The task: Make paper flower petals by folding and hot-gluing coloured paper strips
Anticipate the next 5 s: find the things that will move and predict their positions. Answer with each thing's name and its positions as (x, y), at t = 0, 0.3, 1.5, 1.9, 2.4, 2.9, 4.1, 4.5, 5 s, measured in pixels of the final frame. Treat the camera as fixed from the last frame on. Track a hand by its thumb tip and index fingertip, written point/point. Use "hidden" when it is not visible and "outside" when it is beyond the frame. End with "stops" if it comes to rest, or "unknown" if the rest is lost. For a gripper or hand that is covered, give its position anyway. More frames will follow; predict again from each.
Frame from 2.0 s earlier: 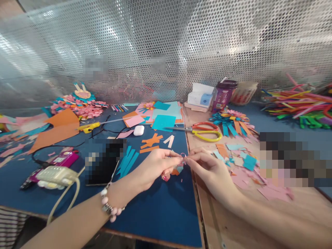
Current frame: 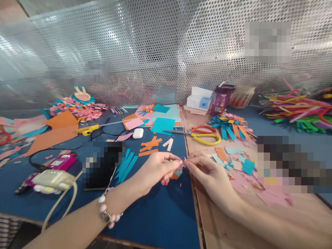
right hand: (186, 162)/(184, 168) (186, 162)/(184, 169) (186, 163)/(185, 169) (186, 164)/(185, 170) (187, 165)/(186, 172) (187, 165)/(186, 171) (190, 171)/(186, 166) (192, 173)/(186, 170) (192, 174)/(186, 171)

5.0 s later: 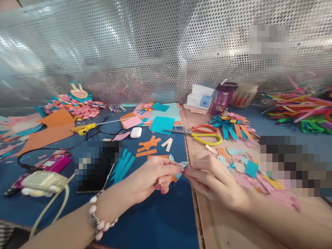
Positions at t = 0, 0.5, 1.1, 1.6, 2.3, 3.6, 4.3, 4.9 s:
left hand: (184, 168)/(182, 172) (184, 168)/(182, 173) (184, 175)/(190, 161) (182, 168)/(187, 165) (185, 170)/(187, 169) (184, 163)/(183, 167) (185, 170)/(182, 171) (185, 170)/(183, 174)
right hand: (192, 176)/(186, 174) (191, 176)/(186, 172) (191, 174)/(189, 174) (188, 169)/(186, 168) (189, 165)/(186, 168) (199, 162)/(182, 162) (190, 167)/(185, 165) (191, 167)/(187, 170)

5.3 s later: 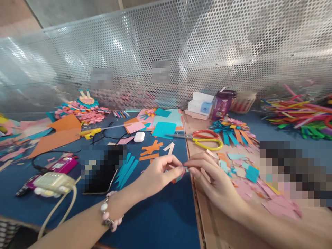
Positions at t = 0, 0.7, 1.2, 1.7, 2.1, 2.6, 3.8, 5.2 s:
left hand: (184, 169)/(183, 173) (184, 160)/(187, 172) (187, 165)/(187, 172) (190, 173)/(188, 180) (189, 174)/(187, 181) (189, 175)/(187, 181) (190, 177)/(187, 184) (190, 174)/(188, 181)
right hand: (192, 169)/(186, 168) (198, 171)/(190, 169) (198, 173)/(186, 169) (188, 168)/(185, 164) (188, 168)/(185, 169) (189, 167)/(187, 172) (189, 170)/(185, 175) (191, 163)/(189, 171)

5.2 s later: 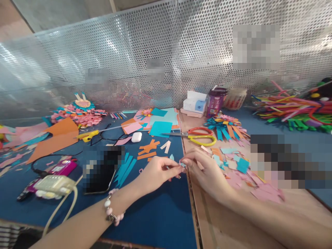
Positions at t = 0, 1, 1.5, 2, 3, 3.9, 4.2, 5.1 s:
pink paper strip petal: (183, 165) (181, 163) (181, 168) (182, 166) (180, 166) (181, 165) (180, 167) (173, 189)
left hand: (184, 168)/(183, 175) (182, 168)/(183, 175) (185, 173)/(183, 181) (183, 169)/(181, 178) (184, 172)/(181, 179) (183, 172)/(182, 176) (183, 172)/(182, 179) (145, 147)/(148, 145)
right hand: (184, 158)/(183, 165) (184, 156)/(182, 166) (180, 163)/(180, 171) (182, 158)/(181, 166) (180, 161)/(180, 168) (182, 160)/(182, 167) (180, 162)/(181, 168) (172, 181)/(171, 191)

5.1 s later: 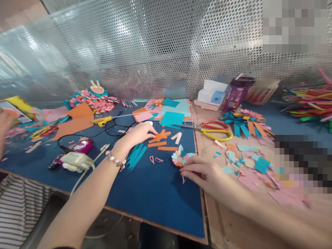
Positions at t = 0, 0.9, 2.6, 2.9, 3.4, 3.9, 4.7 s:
orange paper strip: (160, 136) (171, 126) hidden (143, 94) (146, 94) (149, 112) (159, 131)
yellow hot glue gun: (103, 121) (103, 121) hidden (153, 98) (188, 84) (192, 132) (189, 151)
left hand: (155, 136)/(158, 134) (162, 129)/(163, 132) unknown
right hand: (183, 171)/(181, 179) (191, 177)/(174, 161) (169, 129)/(161, 126) (152, 98)/(145, 108) (179, 86)/(174, 91) (181, 137)/(174, 142) (180, 155)/(185, 172)

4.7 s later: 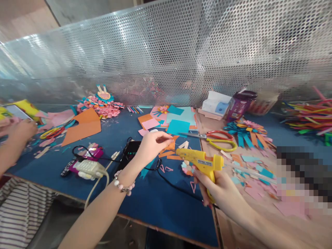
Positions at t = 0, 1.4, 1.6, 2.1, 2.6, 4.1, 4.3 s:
orange paper strip: (172, 142) (172, 144) (171, 145) (171, 144) (171, 144) (141, 116) (151, 121)
yellow hot glue gun: (201, 163) (202, 163) (202, 163) (201, 163) (201, 163) (103, 128) (103, 128)
left hand: (173, 141)/(173, 141) (173, 143)/(173, 143) (172, 142)/(172, 143) (172, 142)/(171, 143) (172, 142)/(171, 142) (145, 120)/(143, 118) (153, 124)/(153, 121)

